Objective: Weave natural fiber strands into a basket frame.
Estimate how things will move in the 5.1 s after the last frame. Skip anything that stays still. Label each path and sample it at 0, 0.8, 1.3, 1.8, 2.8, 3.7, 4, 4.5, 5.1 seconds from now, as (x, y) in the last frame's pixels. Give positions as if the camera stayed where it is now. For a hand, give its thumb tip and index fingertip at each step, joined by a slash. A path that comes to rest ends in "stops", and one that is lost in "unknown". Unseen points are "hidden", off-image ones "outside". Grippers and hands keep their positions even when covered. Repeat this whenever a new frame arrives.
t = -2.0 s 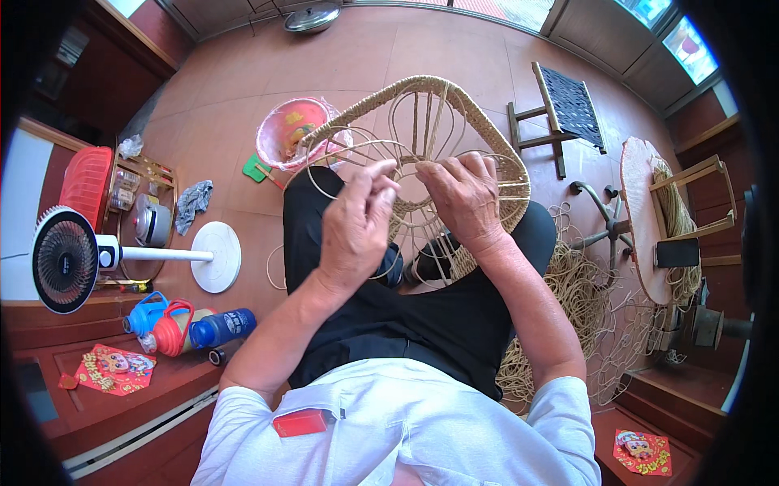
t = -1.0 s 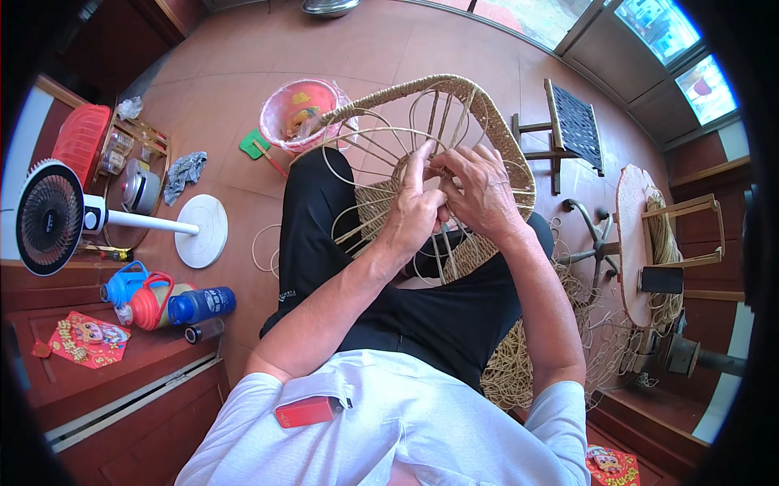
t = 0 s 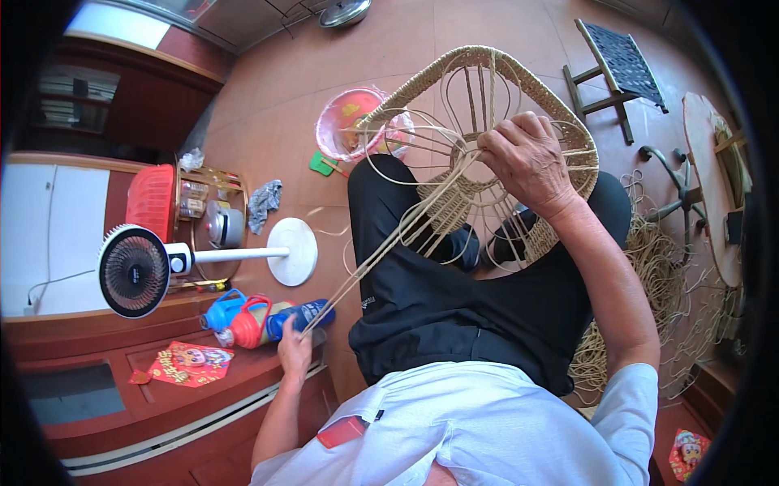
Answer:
long tan fiber strand: (387, 245) (394, 176) (395, 252) (370, 188) (384, 185) (475, 189) (408, 227) (379, 235) (346, 242)
left hand: (307, 334)/(292, 317) (408, 240)/(403, 221) (318, 296)/(316, 286) (421, 253)/(420, 238) (490, 196)/(481, 156) (476, 222)/(480, 212) (357, 292)/(345, 269) (323, 318)/(316, 299) (276, 333)/(277, 327)
right hand: (481, 153)/(488, 143) (484, 139)/(491, 137) (491, 137)/(497, 135) (493, 148)/(494, 141) (499, 159)/(491, 144) (484, 162)/(485, 150) (478, 156)/(487, 146) (468, 159)/(477, 147) (466, 159)/(474, 148)

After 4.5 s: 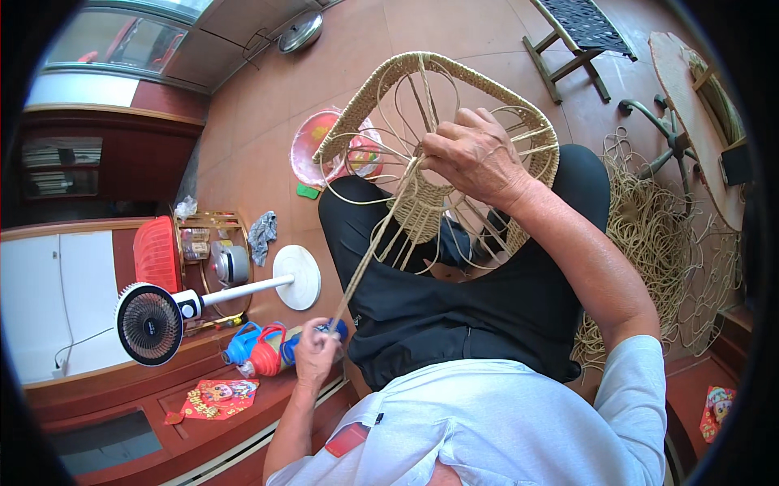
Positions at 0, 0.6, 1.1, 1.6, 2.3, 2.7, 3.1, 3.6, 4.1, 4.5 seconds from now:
long tan fiber strand: (370, 249) (345, 260) (301, 261) (359, 216) (333, 242) (326, 238) (323, 221) (372, 143) (370, 150) (371, 151)
left hand: (331, 337)/(322, 320) (293, 357)/(294, 351) (197, 353)/(197, 362) (269, 312)/(252, 295) (260, 324)/(264, 321) (235, 359)/(238, 358) (307, 269)/(307, 255) (405, 172)/(397, 151) (444, 198)/(412, 150) (441, 184)/(421, 139)
right hand: (427, 163)/(433, 149) (425, 164)/(431, 151) (424, 157)/(431, 144) (428, 147)/(440, 143) (425, 144)/(430, 138) (432, 145)/(429, 142) (434, 150)/(434, 146) (441, 154)/(439, 146) (445, 153)/(438, 145) (456, 156)/(440, 141)

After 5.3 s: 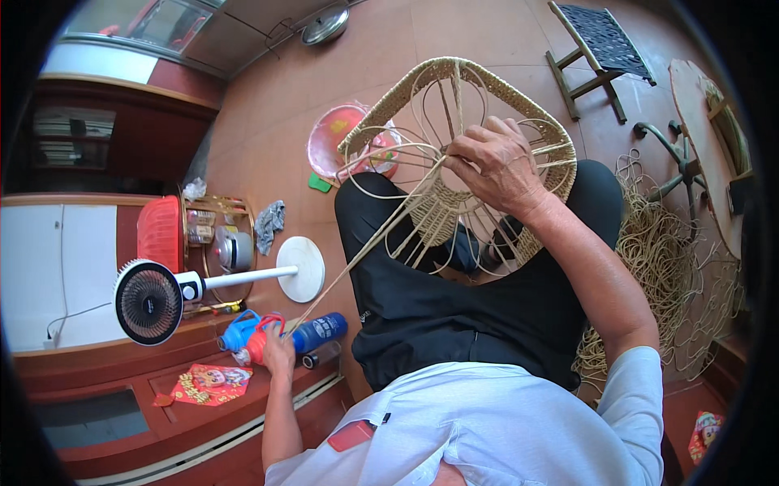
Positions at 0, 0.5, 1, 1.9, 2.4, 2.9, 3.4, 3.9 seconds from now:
woven wicker basket frame: (458, 168) (459, 167) (452, 173) (452, 175) (451, 175) (452, 179) (441, 194) (433, 193)
long tan fiber strand: (365, 249) (386, 214) (425, 222) (364, 226) (437, 151) (443, 121) (437, 131) (427, 125)
left hand: (287, 334)/(270, 320) (322, 275)/(317, 259) (403, 255)/(401, 245) (441, 197)/(439, 175) (433, 111)/(428, 110) (439, 68)/(425, 63) (434, 88)/(417, 84) (421, 100)/(402, 94)
right hand: (448, 163)/(457, 157) (450, 156)/(460, 154) (449, 159)/(460, 156) (461, 184)/(471, 186) (459, 190)/(469, 177) (472, 185)/(474, 174) (485, 93)/(480, 79) (444, 112)/(458, 98)

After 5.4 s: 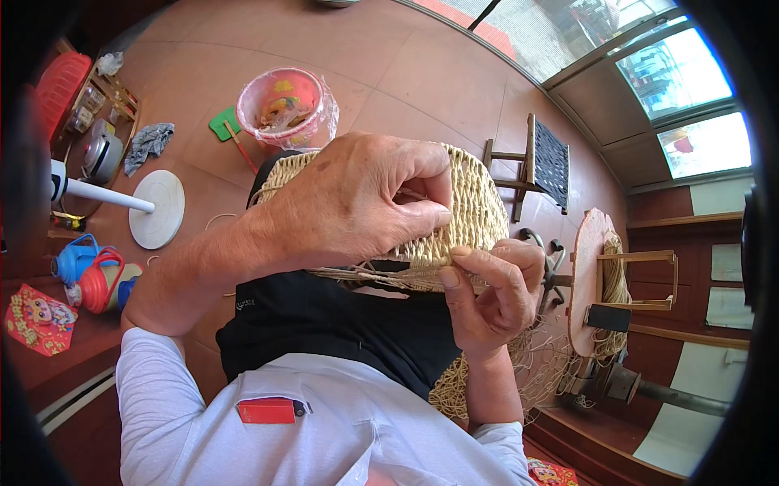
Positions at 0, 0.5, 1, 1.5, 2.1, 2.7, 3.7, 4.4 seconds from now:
woven wicker basket frame: (396, 216) (394, 215) (398, 213) (401, 212) (404, 208) (404, 212) (413, 203) (425, 204)
long tan fiber strand: (441, 241) (445, 243) (443, 252) (441, 257) (441, 256) (435, 260) (438, 250) (438, 241)
left hand: (434, 216)/(425, 209) (434, 215)/(428, 204) (438, 214)/(429, 207) (411, 260)/(443, 241) (415, 249)/(448, 239) (419, 251)/(442, 243) (405, 241)/(436, 230) (404, 247)/(434, 226)
right hand: (434, 269)/(458, 250) (440, 265)/(456, 250) (439, 261)/(455, 245) (438, 260)/(453, 252) (437, 258)/(454, 256) (433, 261)/(451, 256) (433, 249)/(472, 247) (435, 242)/(475, 234)

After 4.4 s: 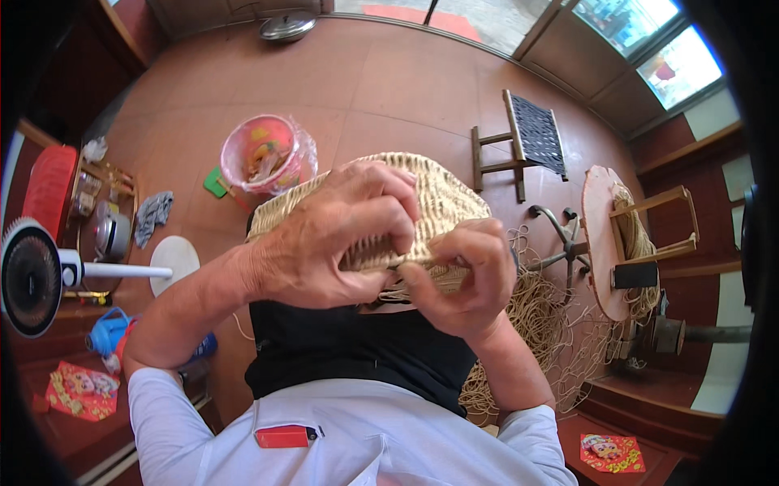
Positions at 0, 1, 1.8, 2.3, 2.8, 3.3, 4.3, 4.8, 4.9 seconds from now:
woven wicker basket frame: (382, 228) (369, 236) (363, 231) (366, 227) (365, 223) (373, 222) stops
long tan fiber strand: (404, 260) (421, 261) (338, 192) (318, 177) (331, 164) (349, 158) (383, 172) (387, 188) (386, 191)
left hand: (377, 273)/(395, 248) (389, 251)/(424, 233) (353, 279)/(379, 252) (409, 176)/(406, 158) (407, 165)/(409, 161) (411, 179)/(402, 177) (359, 207)/(374, 198) (366, 220)/(374, 210) (368, 221)/(374, 213)
right hand: (405, 261)/(435, 246) (404, 261)/(434, 248) (418, 209)/(417, 187) (409, 154)/(411, 146) (407, 143)/(409, 138) (410, 136)/(411, 131) (417, 170)/(421, 155) (368, 253)/(371, 221) (365, 247)/(368, 214)

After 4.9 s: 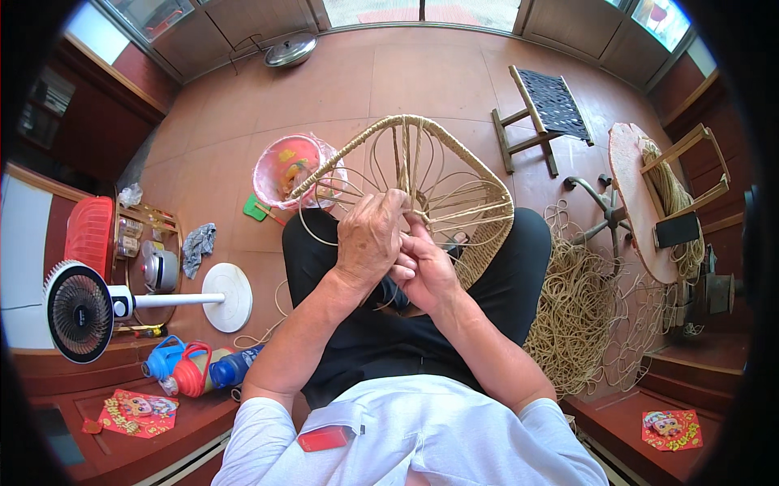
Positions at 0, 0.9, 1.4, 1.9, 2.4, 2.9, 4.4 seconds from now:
long tan fiber strand: (411, 180) (407, 299) (442, 300) (436, 310) (434, 311) (435, 310) (277, 264)
left hand: (398, 211)/(402, 202) (411, 234)/(403, 226) (408, 246)/(406, 244) (403, 252)/(401, 247) (402, 252)/(402, 245) (403, 255)/(400, 247) (159, 353)/(162, 359)
right hand: (400, 237)/(401, 206) (405, 337)/(408, 342) (444, 345)/(446, 343) (425, 217)/(416, 202) (420, 214)/(415, 203) (419, 214)/(414, 201) (396, 210)/(394, 200)

